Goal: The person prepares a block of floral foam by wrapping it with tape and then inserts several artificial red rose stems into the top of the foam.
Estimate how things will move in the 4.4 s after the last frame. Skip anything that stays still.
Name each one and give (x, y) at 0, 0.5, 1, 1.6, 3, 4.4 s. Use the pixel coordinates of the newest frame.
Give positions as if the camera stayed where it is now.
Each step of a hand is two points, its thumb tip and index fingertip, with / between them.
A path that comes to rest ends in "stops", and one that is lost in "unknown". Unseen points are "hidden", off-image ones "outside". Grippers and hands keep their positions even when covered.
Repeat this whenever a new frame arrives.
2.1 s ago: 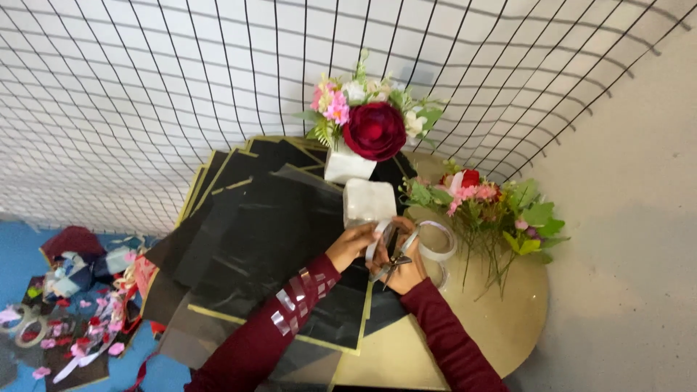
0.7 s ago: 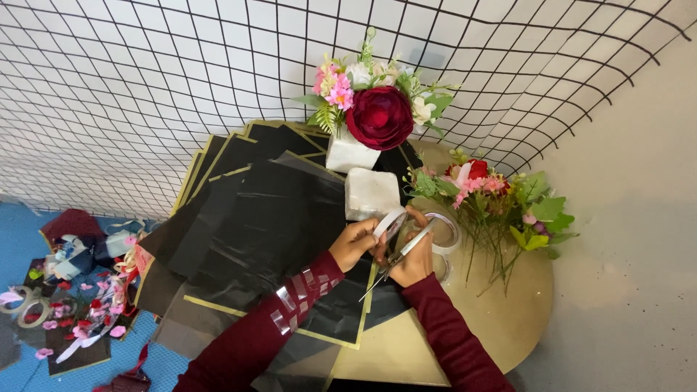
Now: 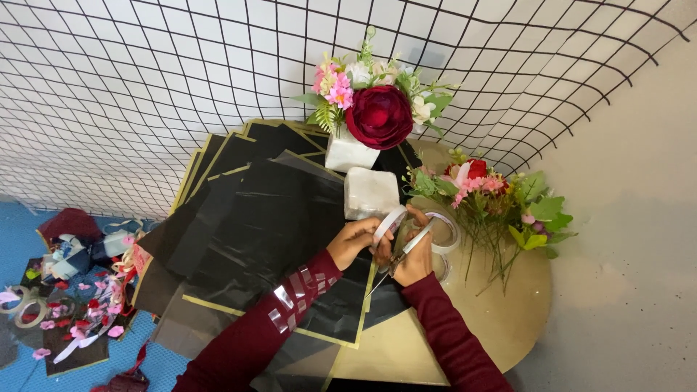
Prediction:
left hand: (382, 238)/(385, 241) (382, 238)/(390, 241) (380, 235)/(392, 241) (379, 234)/(393, 236) (381, 239)/(398, 231) (377, 230)/(376, 237)

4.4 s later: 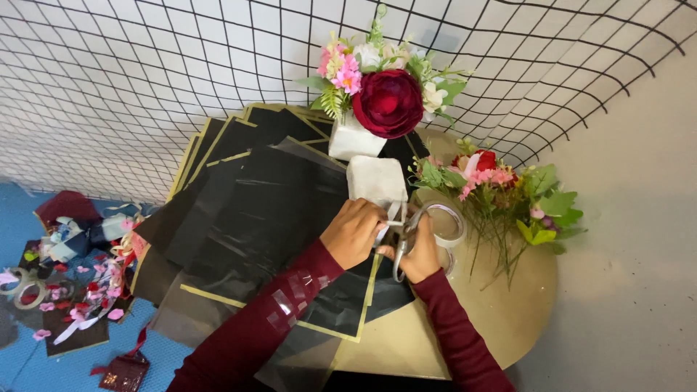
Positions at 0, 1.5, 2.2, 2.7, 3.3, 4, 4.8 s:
white-cored tape roll: (388, 223) (374, 244) (374, 247) (373, 249) (374, 244) (364, 249) (348, 242)
white-handled scissors: (403, 238) (402, 247) (406, 247) (407, 240) (443, 257) (418, 259) (364, 260)
left hand: (381, 220)/(380, 228) (398, 213)/(411, 188) (397, 204)/(403, 191) (397, 200)/(403, 190) (403, 196)/(405, 185) (390, 198)/(397, 182) (381, 188)/(385, 174)
right hand: (372, 248)/(406, 207) (368, 239)/(406, 215) (362, 252)/(393, 228) (372, 244)/(394, 239) (420, 280)/(443, 263) (440, 285)/(453, 273) (379, 248)/(378, 231)

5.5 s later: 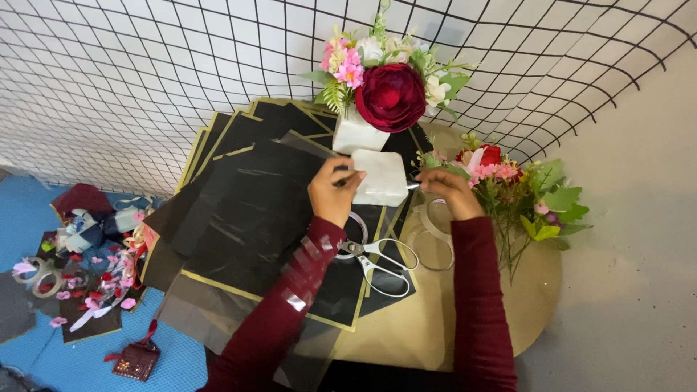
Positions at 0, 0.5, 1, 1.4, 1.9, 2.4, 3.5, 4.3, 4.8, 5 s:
white foam block: (379, 177) (379, 177) (379, 177) (382, 172) (381, 172) (382, 173) (392, 174) (401, 176) (412, 196) (401, 196)
left hand: (366, 173)/(356, 163) (359, 185)/(352, 177) (359, 188)/(350, 182) (358, 188)/(347, 183) (357, 188)/(346, 181) (358, 189)/(341, 184) (358, 194)/(342, 181) (357, 189)/(359, 183) (361, 186)/(361, 172) (361, 180)/(362, 176)
right hand: (420, 186)/(420, 189) (411, 187)/(414, 192) (411, 186)/(415, 192) (410, 187)/(413, 192) (409, 187)/(412, 192) (409, 187)/(412, 192) (409, 190)/(411, 188) (412, 200)/(418, 198) (433, 182)/(416, 165) (420, 184)/(408, 175)

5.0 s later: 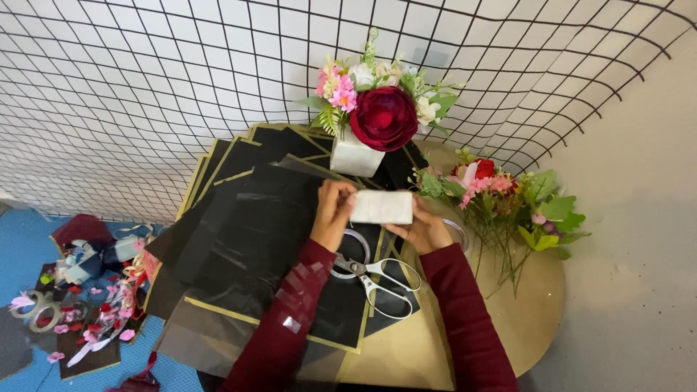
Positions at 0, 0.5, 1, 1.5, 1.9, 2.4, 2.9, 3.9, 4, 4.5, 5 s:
white foam block: (382, 207) (380, 220) (380, 222) stops
left hand: (354, 197)/(355, 193) (375, 213)/(368, 201) (361, 200)/(378, 194) (360, 200)/(379, 205) (381, 211)/(381, 202) (387, 223)/(374, 198) (383, 220)/(362, 193) (378, 217)/(372, 185) (380, 220)/(386, 201) (378, 223)/(377, 199) (378, 225)/(379, 195)
right hand: (412, 199)/(400, 191) (374, 211)/(391, 189) (403, 200)/(384, 194) (414, 205)/(389, 208) (426, 202)/(397, 210) (431, 200)/(405, 203) (430, 200)/(407, 205) (408, 210)/(408, 192) (398, 216)/(391, 205) (392, 217)/(389, 204) (390, 217)/(384, 203)

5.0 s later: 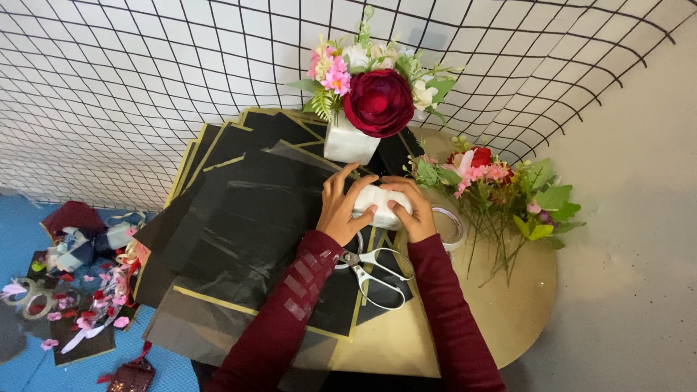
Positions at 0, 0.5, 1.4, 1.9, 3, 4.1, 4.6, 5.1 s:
red artificial rose stem: (480, 157) (480, 157) (480, 157) hidden hidden (473, 159) (504, 152) (560, 156)
pale pink artificial lily: (465, 161) (465, 161) (460, 164) (468, 150) (461, 140) (432, 157) stops
right hand: (387, 200)/(381, 186) (388, 200)/(391, 191) (493, 208)/(490, 208) (485, 202)/(484, 198) (445, 198)/(454, 197) (476, 211)/(472, 204) (495, 191)/(497, 190) (485, 186)/(483, 180)

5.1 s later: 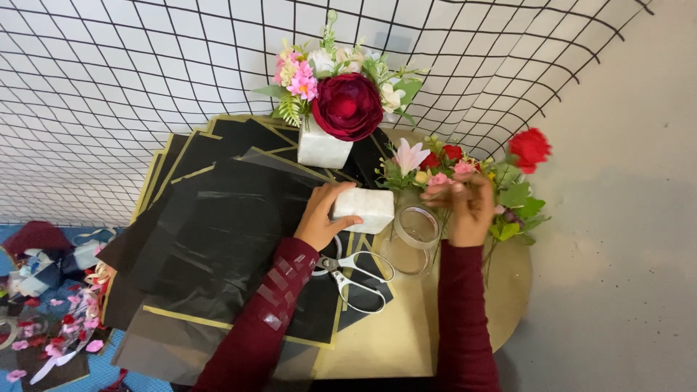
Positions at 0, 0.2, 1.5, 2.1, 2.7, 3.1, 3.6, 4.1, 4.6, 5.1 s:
white foam block: (363, 209) (365, 209) (355, 210) (349, 214) stops
red artificial rose stem: (528, 150) (491, 158) (384, 147) (350, 150) (352, 152) (336, 147) (327, 171) (331, 163) (338, 169) (337, 162)
left hand: (363, 219)/(353, 184) (364, 221)/(355, 186) (368, 222)/(355, 195) (343, 197)/(341, 174) (349, 193)/(350, 191) (344, 193)/(346, 196) (348, 196)/(346, 186) (350, 194)/(347, 183) (350, 197)/(346, 189) (348, 192)/(350, 188)
right hand: (461, 182)/(459, 177) (424, 186)/(429, 178) (358, 187)/(353, 182) (346, 190)/(341, 180) (348, 194)/(352, 198) (358, 198)/(353, 187) (365, 199)/(358, 185) (372, 193)/(365, 180) (369, 190)/(364, 180) (392, 181)/(391, 175)

